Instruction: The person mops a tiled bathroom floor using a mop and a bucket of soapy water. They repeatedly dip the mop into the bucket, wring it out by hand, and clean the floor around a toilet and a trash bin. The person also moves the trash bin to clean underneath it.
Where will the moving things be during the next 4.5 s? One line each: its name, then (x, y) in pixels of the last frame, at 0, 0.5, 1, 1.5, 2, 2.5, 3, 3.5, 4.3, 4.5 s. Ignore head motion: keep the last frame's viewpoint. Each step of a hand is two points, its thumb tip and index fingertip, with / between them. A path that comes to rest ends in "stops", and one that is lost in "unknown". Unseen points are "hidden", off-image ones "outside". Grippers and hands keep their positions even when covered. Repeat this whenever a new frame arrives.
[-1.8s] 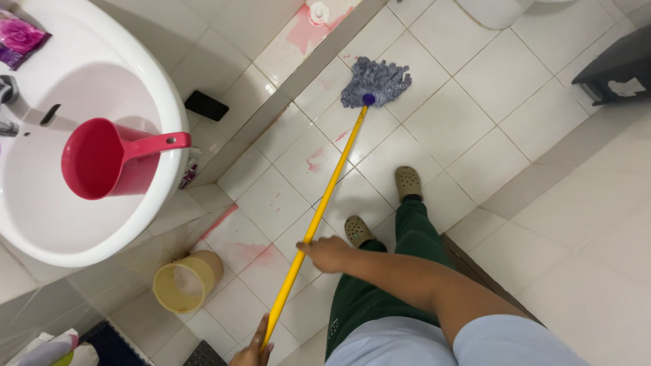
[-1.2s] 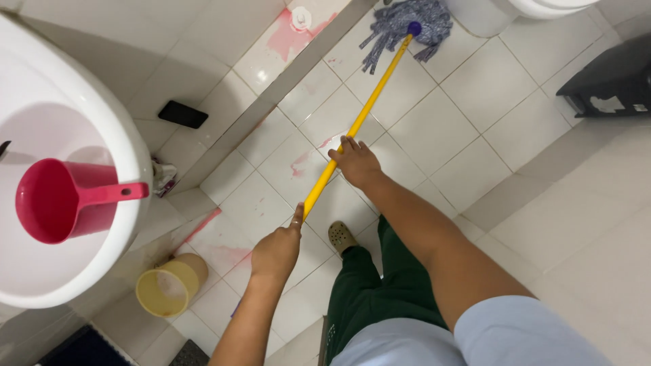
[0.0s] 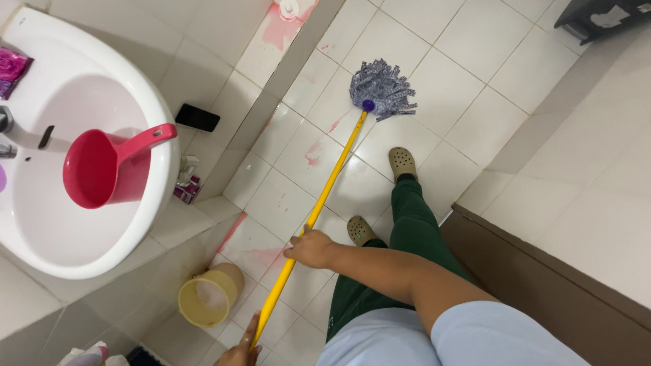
string mop with yellow handle: (325, 197) (384, 86) (349, 101) (287, 222) (287, 229) (304, 198) (271, 278) (270, 283) (395, 130) (439, 89)
left hand: (259, 356)/(255, 326) (349, 188)/(342, 162) (343, 213)/(332, 193) outside/(264, 345) outside/(257, 329) (282, 317)/(279, 283) outside unknown
right hand: (298, 257)/(293, 256) (374, 136)/(360, 126) (352, 150)/(340, 147) (288, 273)/(279, 271) (291, 269)/(285, 264) (315, 229)/(304, 223) (258, 346)/(250, 346) (254, 345)/(246, 345) (380, 162)/(370, 154) (416, 128)/(410, 114)

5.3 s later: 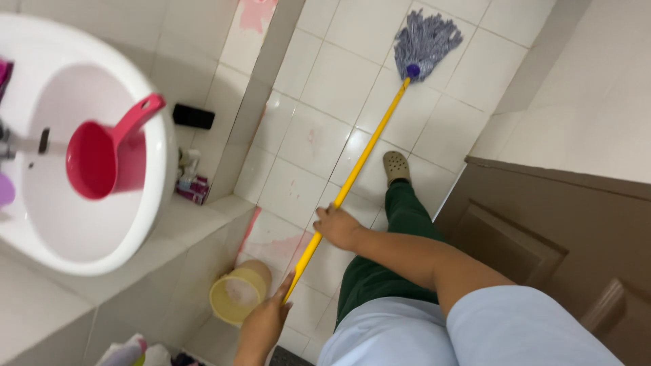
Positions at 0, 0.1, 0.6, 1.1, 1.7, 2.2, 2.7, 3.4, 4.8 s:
string mop with yellow handle: (353, 177) (338, 204) (331, 231) (396, 120) outside (382, 133) (345, 242) (312, 290) (287, 355)
left hand: (290, 307)/(290, 272) (272, 345)/(271, 308) (261, 365)/(264, 334) (319, 220)/(324, 191) (408, 83)/(408, 56) (332, 277)/(326, 250) unknown
right hand: (327, 231)/(323, 226) (310, 262)/(307, 257) (303, 301)/(296, 297) (360, 167)/(353, 162) (431, 39)/(422, 30) (367, 191)/(357, 185) (346, 274)/(337, 275) (319, 276)/(307, 276) (316, 226)/(315, 217)

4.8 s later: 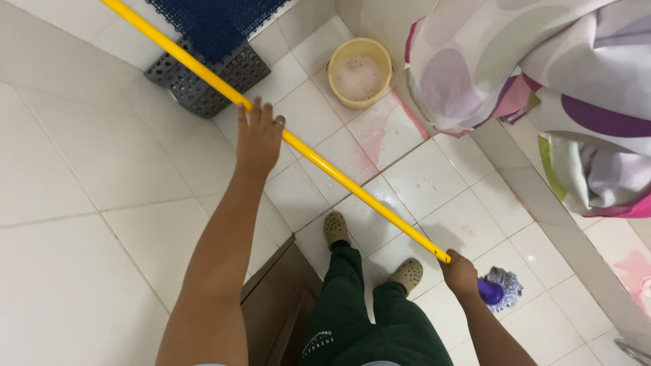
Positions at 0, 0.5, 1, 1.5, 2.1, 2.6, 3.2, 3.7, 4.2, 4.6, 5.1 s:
string mop with yellow handle: (331, 171) (262, 100) outside (227, 21) (273, 145) (315, 196) (348, 212) (313, 195) (301, 188) (336, 188) (353, 180)
brown panelled door with silver knob: (280, 310) (280, 310) (280, 310) (280, 310) (280, 310) (280, 310) outside outside outside (262, 357) (262, 357)
left hand: (276, 128)/(278, 120) (159, 21)/(156, 17) outside (242, 17)/(233, 10) (317, 136)/(317, 128) outside outside outside outside/(278, 311) (335, 192)/(319, 194) (363, 189)/(367, 203)
right hand: (438, 259)/(444, 260) (379, 196)/(387, 190) (367, 185)/(368, 165) (331, 99)/(331, 66) (259, 166)/(248, 157) (316, 203)/(311, 198) (342, 226)/(343, 216) (306, 215)/(309, 204) (303, 214)/(296, 216) (342, 237)/(335, 235) (361, 212)/(357, 219)

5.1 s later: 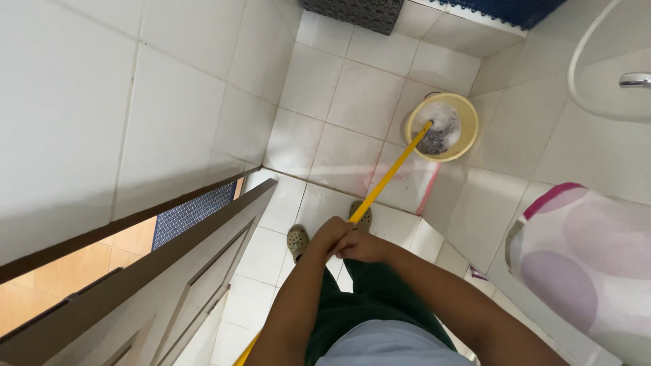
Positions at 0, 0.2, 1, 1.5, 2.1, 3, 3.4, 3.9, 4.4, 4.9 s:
string mop with yellow handle: (356, 218) (350, 220) (366, 239) (365, 237) (321, 236) (321, 254) (319, 257) (311, 260) (305, 251) (308, 257)
left hand: (354, 226)/(344, 235) (351, 232)/(347, 239) (321, 320)/(310, 309) (377, 210)/(364, 203) (344, 180)/(337, 176) (325, 269)/(317, 247) (320, 264)/(318, 261) (312, 260)/(316, 265) (300, 245)/(312, 252) (290, 183)/(309, 191)
right hand: (338, 255)/(330, 253) (366, 211)/(360, 219) (394, 184)/(393, 190) (364, 218)/(362, 227) (315, 231)/(312, 230) (355, 144)/(346, 146) (354, 163)/(349, 156) (344, 179)/(355, 160) (342, 194)/(356, 168) (351, 201)/(366, 176)

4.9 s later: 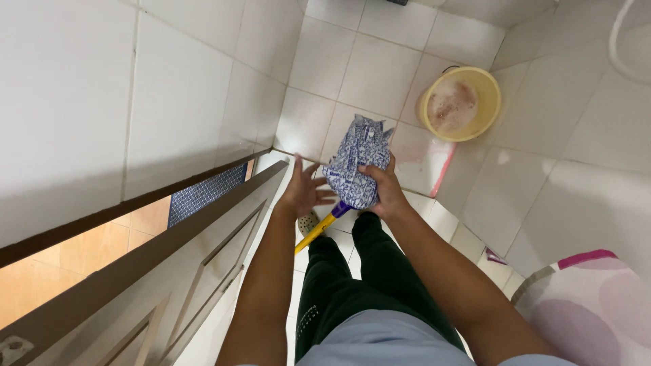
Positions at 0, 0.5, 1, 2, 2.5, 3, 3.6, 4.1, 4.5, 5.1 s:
string mop with yellow handle: (317, 230) (324, 233) (318, 233) (328, 217) (339, 215) (335, 211) (332, 219) (336, 205) (353, 195) (331, 193)
left hand: (298, 154)/(318, 164) (364, 161)/(357, 148) (368, 150)/(362, 145) (384, 176)/(363, 127) (389, 173)/(385, 155) (384, 170)/(379, 156) (381, 175)/(381, 152) (385, 176)/(357, 114) (381, 169)/(367, 129) (367, 155)/(348, 122)
right hand: (362, 171)/(378, 146) (356, 163)/(364, 151) (354, 174)/(371, 152) (360, 124)/(366, 120) (375, 126)/(380, 129) (371, 131)/(393, 105) (369, 137)/(366, 110) (371, 135)/(378, 127) (373, 129)/(379, 127) (374, 149)/(387, 115)

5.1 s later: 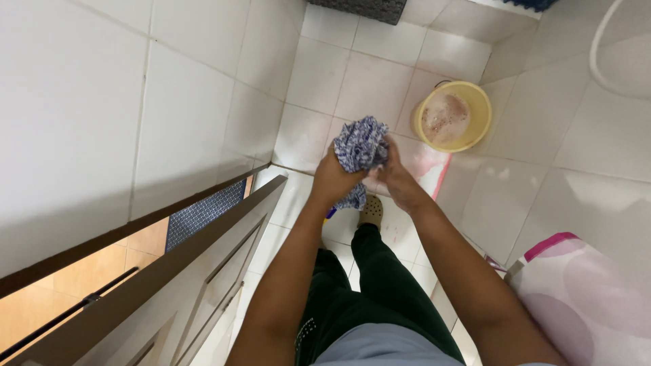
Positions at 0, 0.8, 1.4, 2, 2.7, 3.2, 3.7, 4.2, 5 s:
string mop with yellow handle: (334, 209) (340, 207) (332, 216) (329, 226) (361, 229) (358, 228) (323, 245) (308, 251) (278, 268)
left hand: (368, 172)/(348, 141) (372, 159)/(351, 138) (364, 154)/(340, 139) (367, 160)/(344, 143) (401, 186)/(382, 168) (398, 186)/(384, 167) (374, 193)/(375, 168) (358, 180)/(331, 139) (312, 208)/(302, 170)
right hand: (374, 166)/(385, 133) (331, 181)/(357, 159) (322, 189)/(367, 159) (333, 192)/(358, 173) (371, 148)/(383, 150) (386, 142)/(389, 148) (372, 180)/(356, 180) (369, 159)/(341, 155) (309, 187)/(307, 178)

